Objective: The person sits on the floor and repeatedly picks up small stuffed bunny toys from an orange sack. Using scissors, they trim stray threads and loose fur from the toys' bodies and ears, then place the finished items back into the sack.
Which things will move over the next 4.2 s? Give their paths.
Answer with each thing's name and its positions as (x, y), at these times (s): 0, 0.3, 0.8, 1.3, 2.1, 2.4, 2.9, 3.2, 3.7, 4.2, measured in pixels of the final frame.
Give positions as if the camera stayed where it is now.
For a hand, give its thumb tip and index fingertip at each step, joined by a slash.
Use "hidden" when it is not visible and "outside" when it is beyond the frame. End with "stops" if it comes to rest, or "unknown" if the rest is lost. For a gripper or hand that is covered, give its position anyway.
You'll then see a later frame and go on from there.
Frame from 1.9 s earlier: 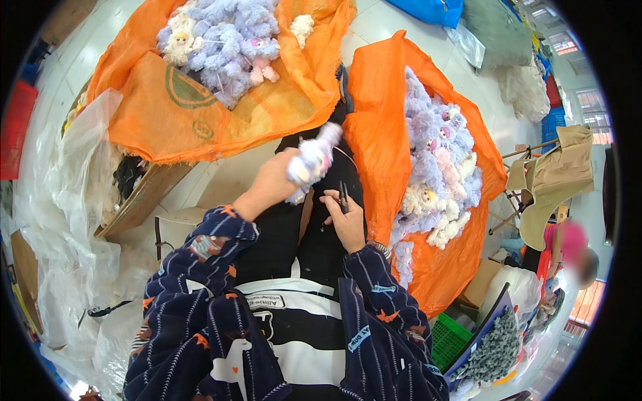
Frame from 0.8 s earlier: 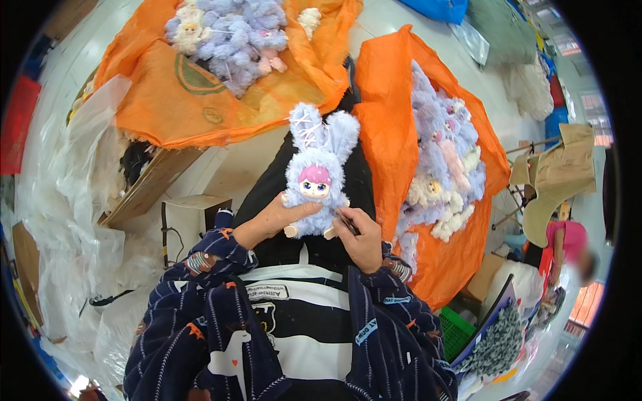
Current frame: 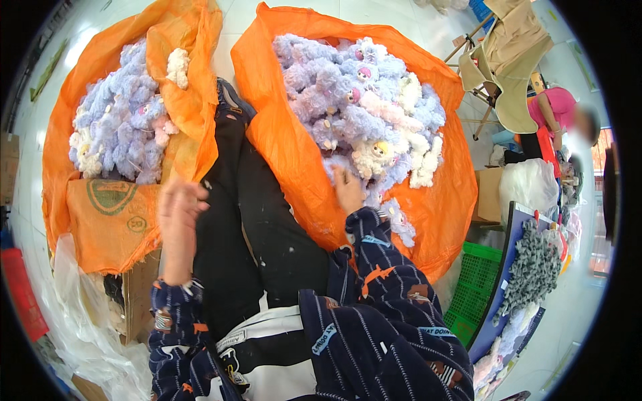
small thread scissors: hidden hidden (315, 174) (346, 148) hidden hidden hidden hidden (270, 258) (272, 258)
lavender plush bunny: hidden hidden hidden (311, 142) (248, 287) (244, 285) (253, 274) (271, 266) (280, 269) (280, 271)
left hand: (179, 193)/(180, 178) (296, 213)/(298, 195) (297, 206)/(286, 194) (298, 196)/(279, 159) (240, 265)/(239, 247) (215, 255)/(227, 250) (252, 306)/(251, 290) (272, 304)/(268, 276) (277, 306)/(271, 282) (278, 306)/(272, 285)
right hand: (330, 174)/(325, 173) (286, 207)/(283, 198) (307, 164)/(305, 170) (330, 156)/(328, 156) (252, 261)/(253, 244) (249, 254)/(246, 242) (255, 240)/(254, 231) (304, 210)/(296, 202) (279, 264)/(277, 252) (281, 263)/(281, 252)

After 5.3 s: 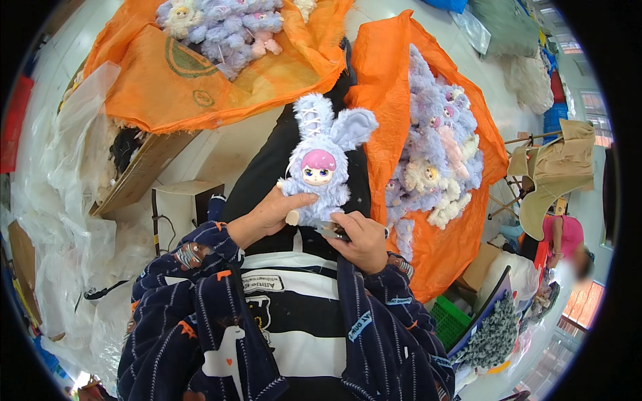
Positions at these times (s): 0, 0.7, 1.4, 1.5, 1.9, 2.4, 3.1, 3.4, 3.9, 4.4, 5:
small thread scissors: (334, 230) (355, 201) (305, 205) (310, 205) (422, 190) (419, 194) (416, 198) (463, 218) (363, 187) hidden hidden
lavender plush bunny: (319, 164) (321, 159) (315, 156) (309, 157) outside hidden hidden hidden hidden hidden hidden
lavender plush bunny: hidden hidden hidden hidden hidden hidden (391, 200) (434, 194) (315, 176) (326, 202) (332, 198)
left hand: (316, 198)/(321, 183) (320, 191)/(321, 174) (314, 190)/(309, 167) (309, 191)/(302, 166) (196, 31)/(212, 21) (309, 160)/(315, 156) (320, 165)/(322, 160) (352, 201)/(356, 200) (316, 212)/(324, 172) (300, 247)/(317, 206) (320, 230)/(328, 209)
right hand: (330, 235)/(336, 216) (343, 201)/(353, 203) (303, 214)/(314, 206) (302, 211)/(312, 207) (413, 186)/(404, 191) (368, 201)/(367, 207) (407, 199)/(404, 205) (447, 224)/(445, 222) (354, 193)/(343, 192) (364, 183)/(364, 177) (376, 171)/(383, 164)

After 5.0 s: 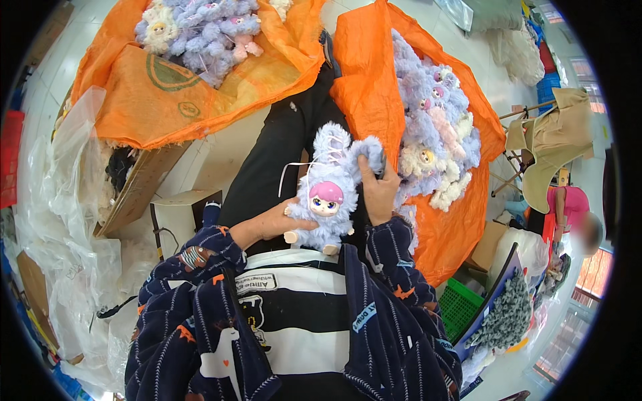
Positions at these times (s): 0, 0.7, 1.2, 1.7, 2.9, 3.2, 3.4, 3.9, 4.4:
lavender plush bunny: (327, 192) (291, 158) (233, 122) hidden outside stops
lavender plush bunny: hidden hidden hidden hidden (418, 169) (431, 160) (326, 213) (308, 191) (312, 193)
left hand: (315, 226)/(322, 204) (304, 194)/(306, 175) (277, 151)/(277, 134) (271, 126)/(283, 125) (317, 166)/(322, 163) (331, 189)/(340, 155) (308, 202)/(326, 171) (309, 214)/(315, 188) (299, 202)/(310, 184)
right hand: (365, 161)/(371, 152) (327, 213)/(331, 200) (371, 182)/(366, 184) (365, 215)/(366, 221) (413, 185)/(419, 184) (439, 191)/(434, 186) (360, 207)/(349, 193) (335, 180)/(341, 161) (349, 161)/(339, 157)

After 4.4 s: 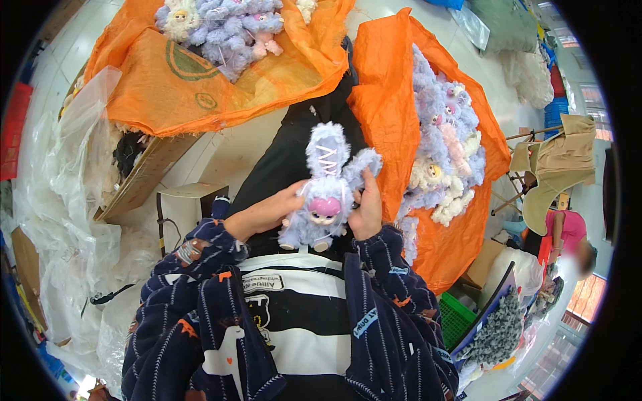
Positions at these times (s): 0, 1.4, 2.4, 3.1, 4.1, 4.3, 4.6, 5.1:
small thread scissors: hidden (335, 203) (437, 151) (459, 183) (371, 189) (363, 188) stops
lavender plush bunny: (325, 196) (286, 157) outside outside stops
lavender plush bunny: hidden hidden (431, 141) (433, 155) (324, 201) stops
left hand: (314, 205)/(324, 187) (307, 185)/(308, 172) (266, 61)/(281, 57) (341, 163)/(347, 166) (324, 226)/(329, 205) (319, 193)/(325, 185) (317, 186)/(322, 180) (316, 184)/(321, 169)
right hand: (364, 168)/(353, 163) (325, 202)/(329, 207) (429, 146)/(435, 147) (445, 177)/(446, 172) (343, 189)/(344, 176) (337, 189)/(338, 177) stops

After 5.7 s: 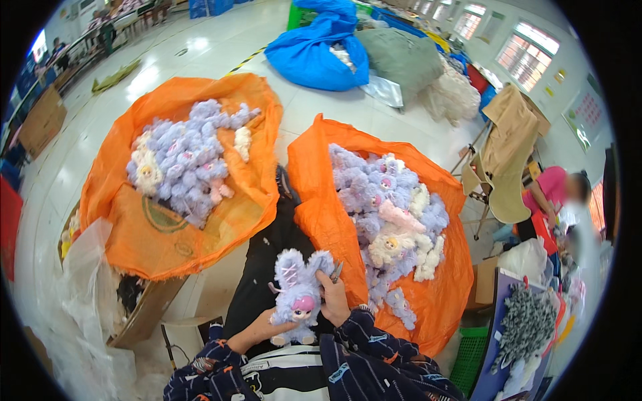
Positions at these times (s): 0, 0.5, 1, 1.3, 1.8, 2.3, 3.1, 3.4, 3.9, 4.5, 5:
small thread scissors: (336, 272) (336, 264) (309, 296) (309, 297) (310, 294) (311, 293) hidden hidden hidden (298, 302) (295, 302)
lavender plush bunny: (301, 299) (290, 292) (290, 293) (293, 294) (294, 293) (296, 297) (296, 301) (295, 302) (276, 309) (260, 286) (254, 292)
left hand: (296, 327)/(299, 313) (288, 321)/(283, 296) (287, 326)/(286, 304) (289, 322)/(285, 301) (291, 321)/(287, 299) (296, 326)/(297, 309) (294, 330)/(296, 313) (292, 331)/(295, 318) (292, 333)/(290, 314) (272, 313)/(278, 302) (272, 319)/(274, 303)
right hand: (321, 272)/(319, 271) (320, 270)/(318, 266) (287, 314)/(294, 286) (285, 314)/(294, 285) (286, 312)/(296, 285) (290, 309)/(293, 284) (288, 311)/(295, 287) (286, 314)/(295, 287) (280, 324)/(283, 292) (286, 310)/(289, 291) (288, 306)/(289, 299)

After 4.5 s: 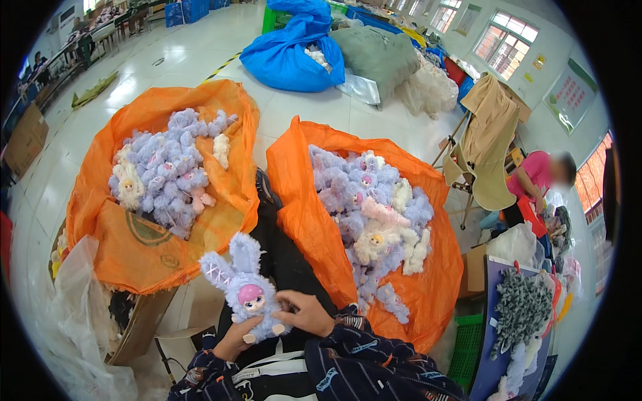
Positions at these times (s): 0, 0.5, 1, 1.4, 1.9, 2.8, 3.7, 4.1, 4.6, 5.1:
small thread scissors: (286, 306) (283, 306) (278, 310) (288, 307) (297, 309) (367, 258) (362, 262) (361, 263) (272, 302) (310, 277)
lavender plush bunny: (249, 293) (250, 298) (248, 293) (248, 282) (260, 277) (141, 162) (136, 134) stops
lavender plush bunny: hidden hidden hidden hidden hidden hidden (344, 268) (355, 235) (267, 266) (278, 303)
left hand: (262, 319)/(266, 308) (263, 325)/(263, 309) (259, 320)/(261, 306) (261, 314)/(263, 299) (269, 316)/(270, 300) (163, 247)/(170, 240) (269, 283)/(273, 284) (277, 284)/(279, 282) (271, 308)/(255, 278) (279, 332)/(283, 312)
right hand: (274, 315)/(275, 296) (276, 310)/(276, 303) (279, 316)/(273, 302) (285, 317)/(278, 300) (286, 311)/(291, 306) (354, 259)/(353, 260) (338, 275)/(339, 276) (363, 251)/(363, 255) (266, 309)/(267, 301) (291, 281)/(295, 275)

